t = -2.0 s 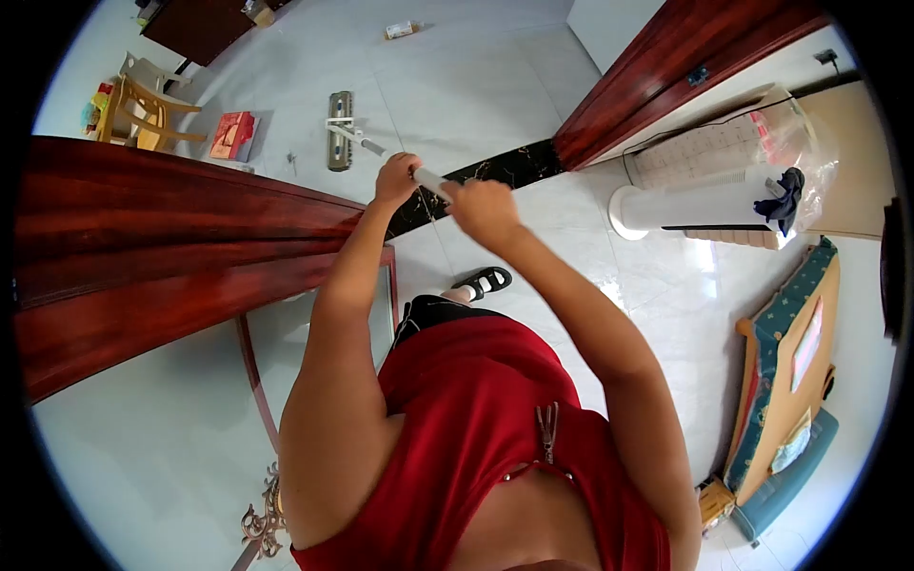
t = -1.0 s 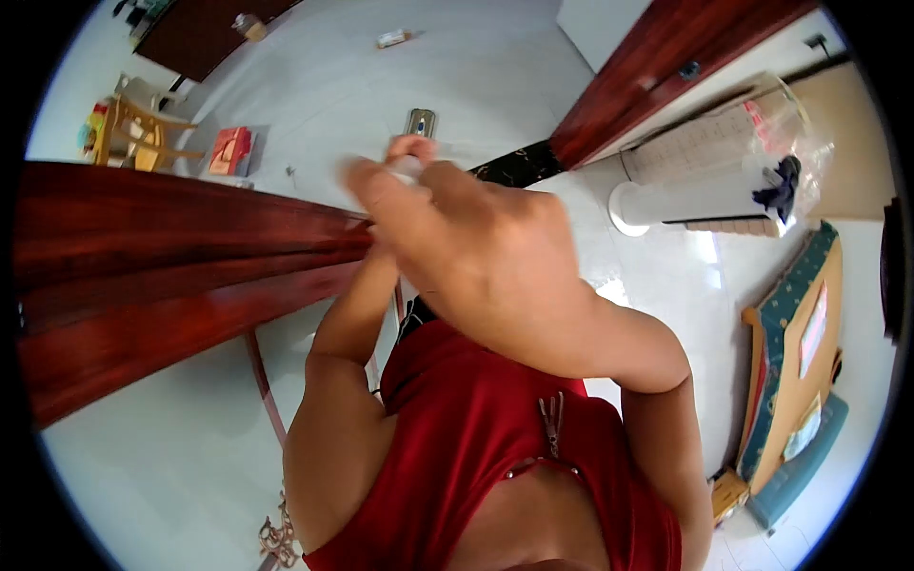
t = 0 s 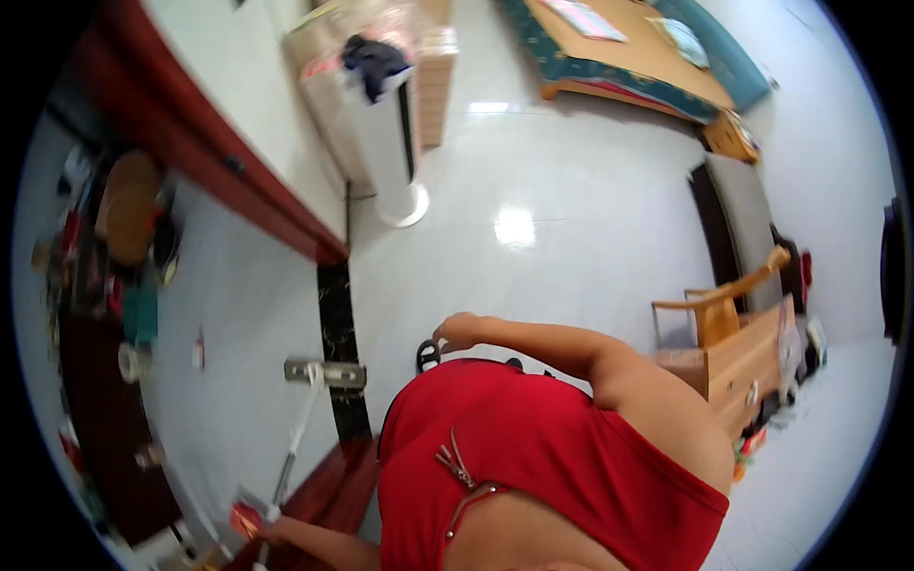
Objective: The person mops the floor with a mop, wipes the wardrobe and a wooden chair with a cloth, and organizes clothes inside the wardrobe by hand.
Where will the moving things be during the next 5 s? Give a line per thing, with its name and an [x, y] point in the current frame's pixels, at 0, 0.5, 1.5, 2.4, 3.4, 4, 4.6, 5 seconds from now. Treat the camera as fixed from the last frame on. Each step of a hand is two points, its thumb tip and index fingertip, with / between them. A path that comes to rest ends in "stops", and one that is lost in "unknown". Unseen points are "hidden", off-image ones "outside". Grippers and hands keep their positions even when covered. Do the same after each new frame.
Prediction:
flat mop with a white and metal handle: [290, 460] [309, 429] hidden hidden hidden hidden hidden hidden
dark cloth with blue trim: [371, 63] [371, 63] [371, 63] [530, 19] [536, 17] outside outside outside
left hand: [251, 490]/[254, 494] [286, 426]/[286, 433] [373, 63]/[346, 56] outside [520, 3]/[525, 16] outside outside outside
right hand: [441, 355]/[437, 344] [460, 321]/[459, 313] [562, 285]/[563, 281] [558, 69]/[550, 68] [550, 5]/[535, 9] [532, 1]/[523, 6] outside outside

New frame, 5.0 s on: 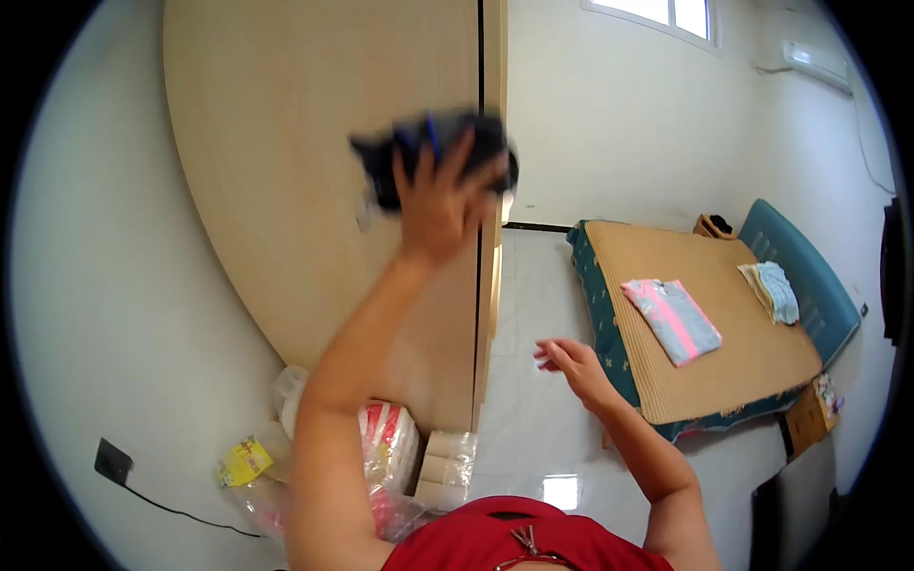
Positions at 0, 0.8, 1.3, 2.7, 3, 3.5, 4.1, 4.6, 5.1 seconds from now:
dark cloth with blue trim: [433, 160] [404, 336] [221, 181] [277, 218] [360, 367] [368, 341] [198, 79] [205, 231] [183, 82]
left hand: [493, 198]/[501, 162] [434, 350]/[417, 328] [236, 143]/[218, 127] [303, 213]/[279, 192] [371, 361]/[348, 356] [400, 339]/[368, 329] [229, 71]/[210, 53] [224, 227]/[205, 216] [205, 66]/[189, 58]
right hand: [551, 344]/[537, 346] [456, 163]/[506, 121] [454, 164]/[504, 124] [447, 167]/[496, 127] [453, 166]/[504, 129] [461, 170]/[509, 127] stops

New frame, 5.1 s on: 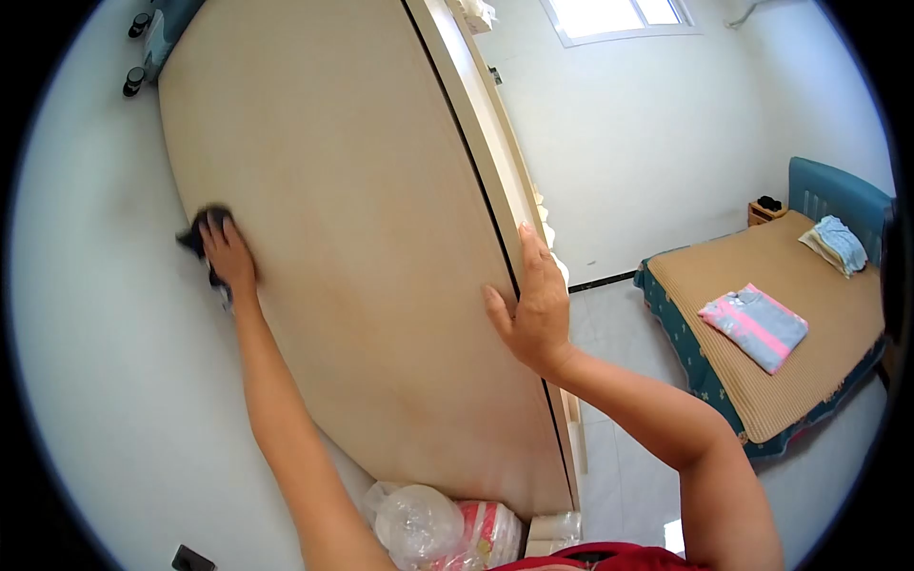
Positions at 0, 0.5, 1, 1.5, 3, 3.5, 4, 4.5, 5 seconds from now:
dark cloth with blue trim: [210, 240] [348, 93] [385, 183] [330, 26] [596, 367] [579, 452] [574, 368] [569, 358] [575, 443]
left hand: [226, 222]/[209, 214] [415, 101]/[391, 55] [445, 208]/[423, 155] [398, 9]/outside [539, 343]/[513, 305] [536, 339]/[507, 307] stops
right hand: [494, 288]/[528, 227] [497, 284]/[528, 230] [514, 281]/[529, 231] [516, 281]/[527, 233] [598, 369]/[587, 341] [560, 480]/[568, 452] [559, 391]/[562, 357] [573, 349]/[568, 347] [567, 444]/[571, 432]

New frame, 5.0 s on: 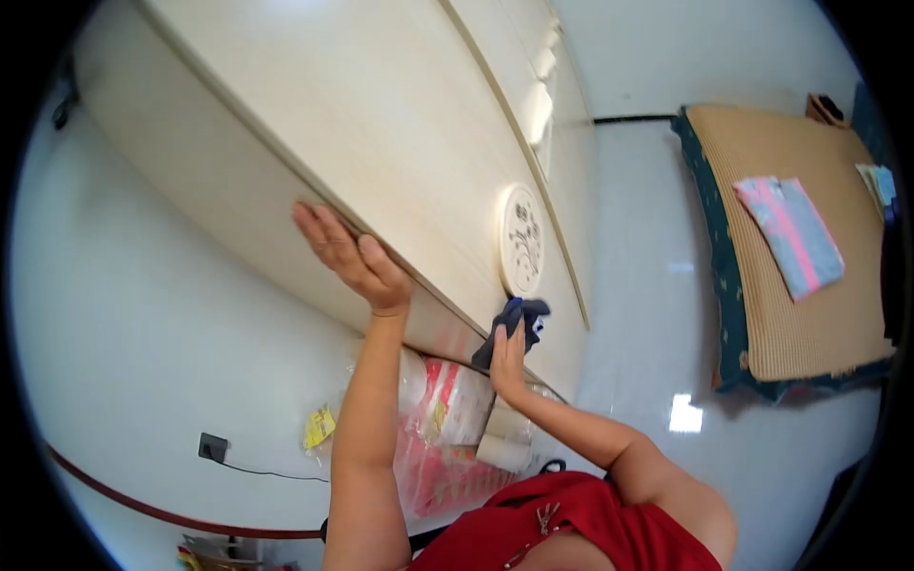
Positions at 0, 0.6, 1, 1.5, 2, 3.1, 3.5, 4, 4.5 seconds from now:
dark cloth with blue trim: [513, 327] [261, 92] outside [207, 90] hidden [291, 70] [455, 227] [325, 6] [419, 19]
left hand: [364, 239]/[317, 204] [354, 263]/[316, 215] [362, 267]/[321, 216] [369, 277]/[319, 228] [354, 285]/[315, 231] [378, 259]/[326, 213] [381, 246]/[329, 209] [379, 260]/[328, 218] [373, 260]/[322, 224]
right hand: [498, 329]/[514, 311] [255, 136]/[237, 66] unknown

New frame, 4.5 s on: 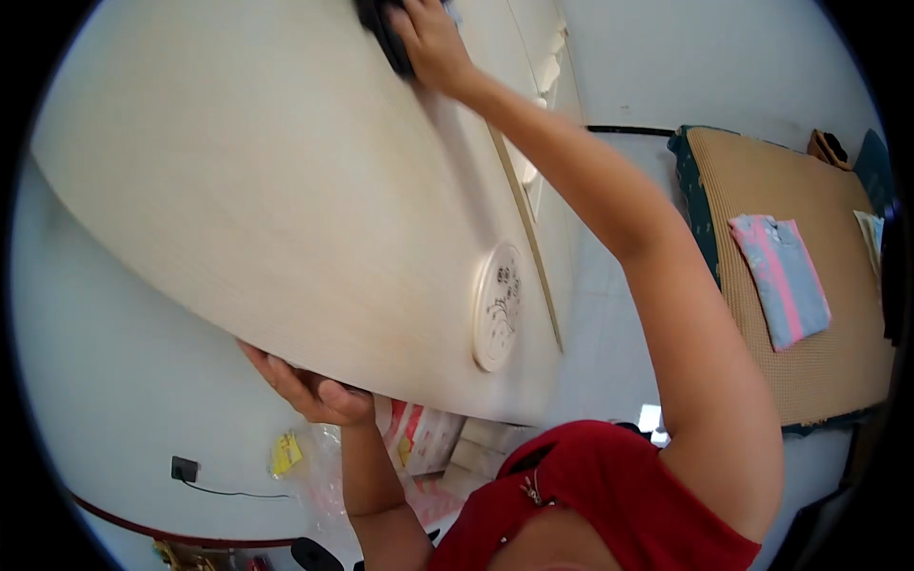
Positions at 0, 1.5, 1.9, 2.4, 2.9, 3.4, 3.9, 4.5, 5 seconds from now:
dark cloth with blue trim: [396, 26] [473, 164] [529, 143] [542, 118] [541, 140] [558, 139] [643, 103] [661, 29] [659, 56]
light wood wardrobe door: [517, 121] [517, 121] [517, 121] [517, 121] [517, 121] [620, 68] [777, 16] [677, 20] [617, 50]
left hand: [320, 387]/[258, 341] [360, 362]/[296, 386] [364, 361]/[298, 386] [365, 352]/[297, 385] [396, 339]/[332, 380] [546, 111]/[500, 89] [647, 95]/[602, 67] [665, 110]/[646, 84] [539, 164]/[523, 146]
right hand: [382, 20]/outside [476, 189]/[473, 168] [522, 166]/[524, 146] [535, 124]/[553, 115] [529, 150]/[555, 138] [549, 148]/[571, 137] [658, 108]/[645, 95] [659, 50]/[654, 19] [656, 71]/[655, 52]

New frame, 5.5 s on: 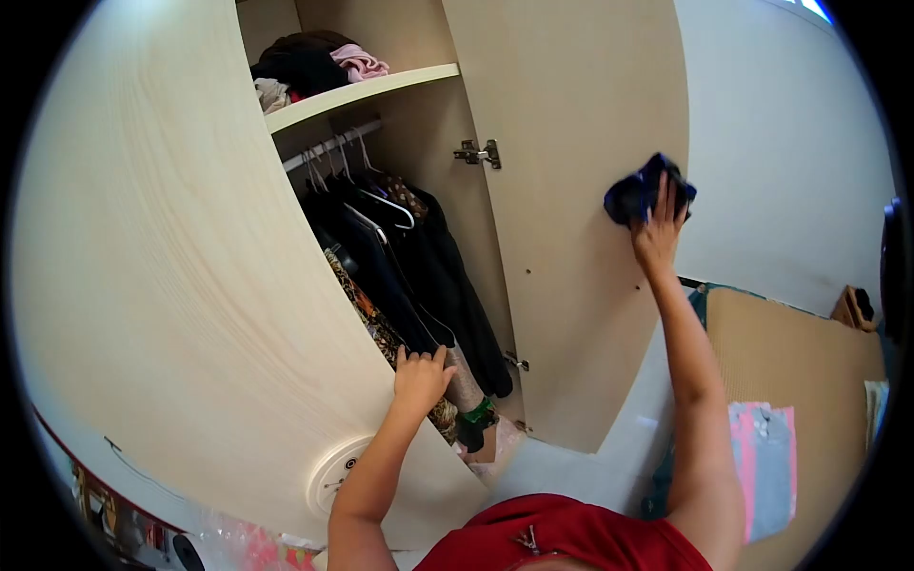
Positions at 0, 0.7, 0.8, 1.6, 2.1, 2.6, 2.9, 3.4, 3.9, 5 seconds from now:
dark cloth with blue trim: [648, 193] [530, 198] [542, 285] [621, 218] [607, 343] [577, 265] [594, 357] [592, 290] [590, 367] hidden
light wood wardrobe door: [586, 228] [590, 273] stops
left hand: [452, 369]/[439, 348] [437, 372]/[421, 376] [439, 372]/[421, 373] [449, 386]/[439, 387] [455, 430]/[447, 425] [449, 413]/[438, 406] [444, 429]/[436, 421] [434, 454]/[420, 431] [391, 457]/[355, 439] outside
right hand: [636, 213]/[641, 184] [540, 221]/[523, 200] [553, 307]/[538, 291] [624, 235]/[611, 213] [626, 348]/[608, 344] [590, 280]/[569, 262] [606, 366]/[590, 360] [606, 308]/[590, 292] [603, 377]/[595, 370] [260, 465]/[223, 462]

